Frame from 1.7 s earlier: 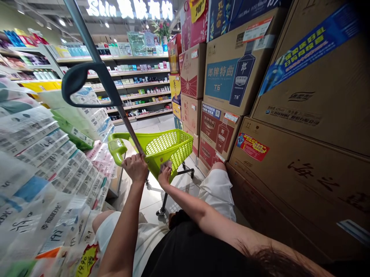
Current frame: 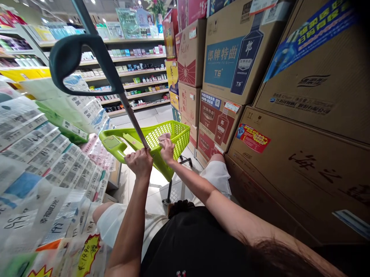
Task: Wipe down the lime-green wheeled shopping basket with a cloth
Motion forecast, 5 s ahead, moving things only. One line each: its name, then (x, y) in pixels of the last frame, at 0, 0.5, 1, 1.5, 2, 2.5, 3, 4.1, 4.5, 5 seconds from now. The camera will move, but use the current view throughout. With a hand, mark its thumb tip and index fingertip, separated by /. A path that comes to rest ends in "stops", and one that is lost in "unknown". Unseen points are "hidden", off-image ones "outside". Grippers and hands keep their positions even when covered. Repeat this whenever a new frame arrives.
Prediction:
lime-green wheeled shopping basket: (155, 145) (155, 146) (153, 143) (149, 144) (146, 145) (144, 149) (143, 149) (147, 144) stops
small pinkish-grey cloth: (164, 138) (151, 144) (157, 142) (158, 140) (152, 133) (145, 141) (150, 142) (166, 158) (168, 144) (157, 150)
left hand: (148, 151)/(148, 153) (123, 150)/(131, 150) (128, 149)/(134, 149) (133, 150)/(140, 150) (132, 151)/(140, 152) (133, 152)/(140, 153) (136, 152)/(142, 153) (138, 153)/(146, 150) (134, 149)/(140, 145) (138, 147)/(143, 146)
right hand: (165, 148)/(162, 140) (159, 150)/(151, 146) (159, 153)/(154, 144) (151, 148)/(149, 140) (146, 142)/(144, 139) (142, 144)/(146, 136) (151, 144)/(150, 139) (159, 164)/(162, 154) (165, 153)/(162, 145) (157, 154)/(156, 154)

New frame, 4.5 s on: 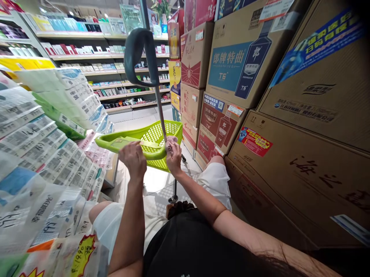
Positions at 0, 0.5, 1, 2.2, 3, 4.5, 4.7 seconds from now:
lime-green wheeled shopping basket: (150, 142) (147, 142) (147, 144) (147, 143) (148, 145) (147, 149) (146, 147)
small pinkish-grey cloth: (171, 143) (160, 148) (168, 140) (182, 132) (173, 133) (180, 124) (175, 132)
left hand: (138, 146)/(143, 142) (141, 144)/(146, 144) (130, 141)/(129, 138) (142, 141)/(137, 139) (152, 144)/(147, 140) (149, 149)/(147, 161) (148, 152)/(146, 163)
right hand: (167, 152)/(165, 144) (160, 152)/(158, 153) (166, 142)/(165, 145) (183, 133)/(181, 131) (173, 132)/(172, 133) (181, 124)/(180, 122) (173, 134)/(174, 129)

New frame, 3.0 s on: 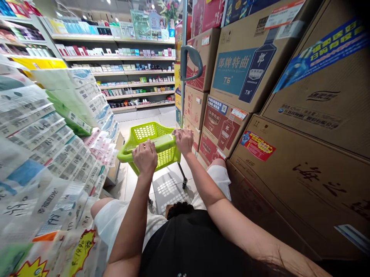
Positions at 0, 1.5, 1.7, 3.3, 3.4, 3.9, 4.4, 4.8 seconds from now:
small pinkish-grey cloth: (176, 134) (184, 125) (178, 133) (167, 138) (166, 142) (182, 128) (182, 128) (181, 132)
left hand: (155, 144)/(151, 140) (152, 149)/(150, 160) (151, 151)/(149, 162) (142, 151)/(153, 143) (144, 150)/(156, 145) (146, 148)/(162, 151) (155, 148)/(167, 151) (161, 151)/(171, 152)
right hand: (177, 133)/(175, 134) (185, 125)/(184, 124) (176, 135)/(177, 130) (165, 138)/(165, 136) (168, 144)/(167, 139) (189, 134)/(189, 130) (190, 125)/(190, 124) (182, 129)/(184, 128)

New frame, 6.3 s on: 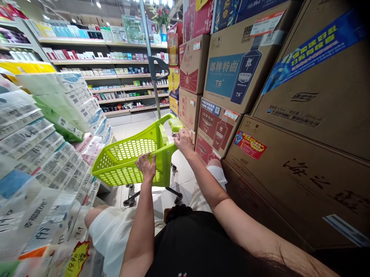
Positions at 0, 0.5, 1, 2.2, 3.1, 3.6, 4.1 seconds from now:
lime-green wheeled shopping basket: (138, 157) (138, 161) (139, 159) (140, 161) (143, 159) (146, 159) (147, 158)
small pinkish-grey cloth: (176, 137) (177, 135) (184, 132) (186, 143) (165, 145) (174, 143) (175, 140)
left hand: (154, 155)/(151, 152) (158, 156)/(160, 156) (157, 154)/(162, 154) (162, 155)/(165, 154) (155, 159)/(156, 158) (156, 160)/(157, 161) (146, 164)/(149, 164)
right hand: (175, 138)/(175, 137) (175, 136)/(176, 134) (184, 135)/(187, 130) (173, 140)/(170, 139) (168, 147)/(165, 144) (177, 149)/(171, 144) (175, 150)/(168, 144)

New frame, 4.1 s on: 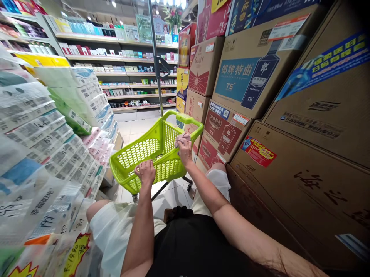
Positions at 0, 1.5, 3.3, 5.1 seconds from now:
small pinkish-grey cloth: (182, 140) (147, 167) (181, 142) (141, 177)
left hand: (151, 162)/(154, 161) (124, 174)/(130, 172) (132, 168)/(140, 173) unknown
right hand: (181, 150)/(174, 143) (154, 171)/(144, 168) (183, 144)/(180, 140) (145, 179)/(141, 175)

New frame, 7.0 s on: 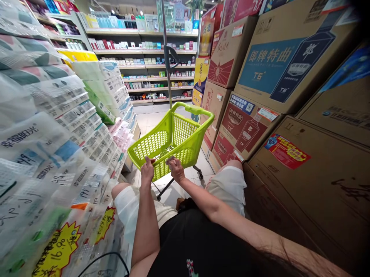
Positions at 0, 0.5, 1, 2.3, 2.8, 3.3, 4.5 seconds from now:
small pinkish-grey cloth: (170, 162) (161, 173) (172, 158) (200, 138) (204, 130) (192, 148) (182, 144)
left hand: (144, 157)/(155, 162) (132, 161)/(147, 163) (136, 160)/(149, 164) (154, 156)/(159, 160) (155, 156)/(160, 160) (156, 155)/(159, 160) (166, 158)/(164, 164)
right hand: (171, 168)/(166, 163) (160, 175)/(156, 173) (174, 160)/(170, 156) (200, 138)/(197, 135) (204, 132)/(203, 129) (194, 138)/(196, 133) (181, 147)/(178, 143)

